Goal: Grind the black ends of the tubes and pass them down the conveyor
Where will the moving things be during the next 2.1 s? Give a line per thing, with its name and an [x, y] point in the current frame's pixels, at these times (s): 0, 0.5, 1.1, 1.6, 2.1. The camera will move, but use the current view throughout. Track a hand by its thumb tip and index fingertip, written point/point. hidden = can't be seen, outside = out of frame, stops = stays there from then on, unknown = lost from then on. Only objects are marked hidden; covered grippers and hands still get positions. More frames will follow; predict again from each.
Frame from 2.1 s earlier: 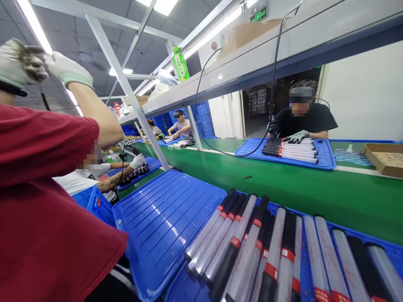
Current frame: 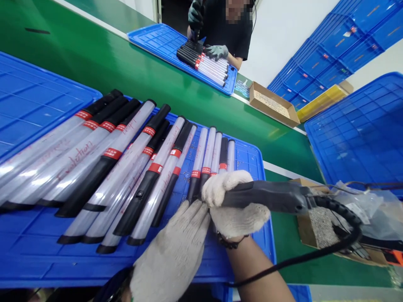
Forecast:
dark gray corded rotary grinder: hidden hidden [274, 159] [353, 229] [353, 229]
bunch of clear and black tubes: [210, 172] [210, 178] [211, 183] [209, 181] [230, 159]

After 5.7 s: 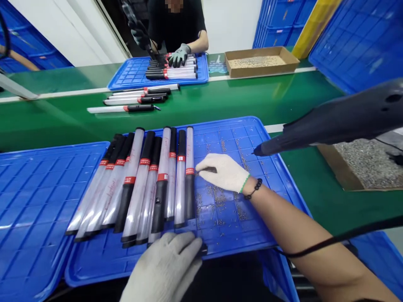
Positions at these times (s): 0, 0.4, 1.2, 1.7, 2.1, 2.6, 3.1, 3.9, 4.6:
dark gray corded rotary grinder: [340, 120] [340, 120] [340, 120] outside outside [340, 155] [336, 160] [334, 152] [320, 226]
bunch of clear and black tubes: [175, 178] [175, 178] [176, 170] [220, 187] [218, 201] [212, 203] [209, 202] [211, 204] [205, 201]
small black end cap: [202, 249] [164, 205] [73, 101] [73, 101] [73, 101] hidden hidden hidden hidden
left hand: [194, 252]/[203, 244] [200, 237]/[209, 233] [193, 190]/[187, 168] [210, 220]/[229, 179] [226, 223]/[222, 186] [221, 224]/[222, 195] [223, 225]/[222, 198] [230, 225]/[222, 191] [208, 230]/[209, 201]
right hand: [201, 171]/[195, 172] [199, 173]/[194, 173] [212, 171]/[205, 171] [332, 205]/[347, 166] [360, 207]/[354, 164] [345, 160]/[301, 160] [323, 161]/[291, 163] [321, 158]/[290, 163] [233, 271]/[215, 247]

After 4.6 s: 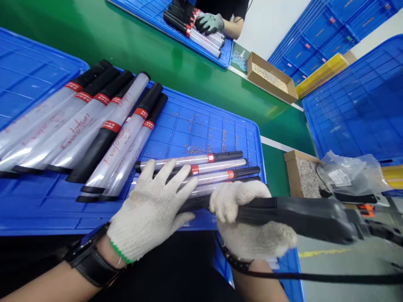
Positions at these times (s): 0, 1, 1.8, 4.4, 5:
dark gray corded rotary grinder: [293, 216] [272, 181] [323, 181] [298, 150] [302, 164]
left hand: [186, 208]/[197, 181] [188, 209]/[200, 185] [194, 209]/[197, 186] unknown
right hand: [277, 224]/[242, 211] [244, 181]/[221, 195] [319, 175]/[280, 174] [297, 139]/[276, 152] [293, 161]/[267, 162]

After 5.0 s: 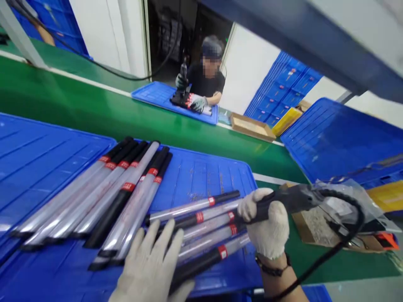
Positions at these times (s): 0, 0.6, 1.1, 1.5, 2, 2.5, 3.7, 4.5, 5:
dark gray corded rotary grinder: [285, 201] [234, 203] [235, 205] [239, 216] [260, 198] [275, 173] [262, 172] [264, 172] [270, 172]
bunch of clear and black tubes: hidden [198, 236] [194, 228] [192, 227] [196, 229] [206, 220] [206, 216] [210, 214] [217, 219]
right hand: [272, 202]/[257, 204] [217, 203]/[211, 205] [222, 204]/[213, 208] [207, 213]/[208, 222] [242, 198]/[232, 198] [266, 165]/[260, 172] [246, 168]/[245, 175] [247, 167]/[246, 177] [255, 167]/[251, 178]

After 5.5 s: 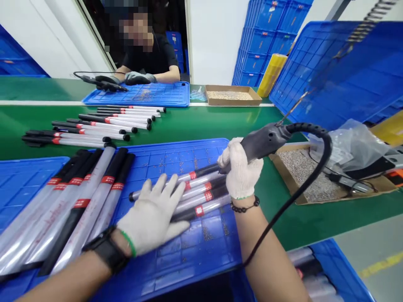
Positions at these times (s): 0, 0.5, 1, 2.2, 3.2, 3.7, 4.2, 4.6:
dark gray corded rotary grinder: [257, 145] [240, 153] [229, 161] [195, 175] [199, 168] [208, 176] [201, 184] [200, 186]
bunch of clear and black tubes: [189, 195] [182, 132] [44, 132] [44, 132] [44, 132] [44, 132] hidden hidden
bunch of clear and black tubes: [88, 206] [88, 206] [120, 210] [140, 233] hidden hidden [136, 234] [138, 235]
left hand: [182, 216]/[184, 185] [175, 148]/[168, 132] [141, 212]/[132, 188] [169, 243]/[173, 211] unknown
right hand: [231, 140]/[231, 147] [217, 150]/[219, 155] [198, 165]/[204, 163] [174, 179]/[184, 181] [187, 163]/[190, 175] [188, 176]/[196, 183] [179, 186]/[191, 191] [176, 188]/[190, 192]

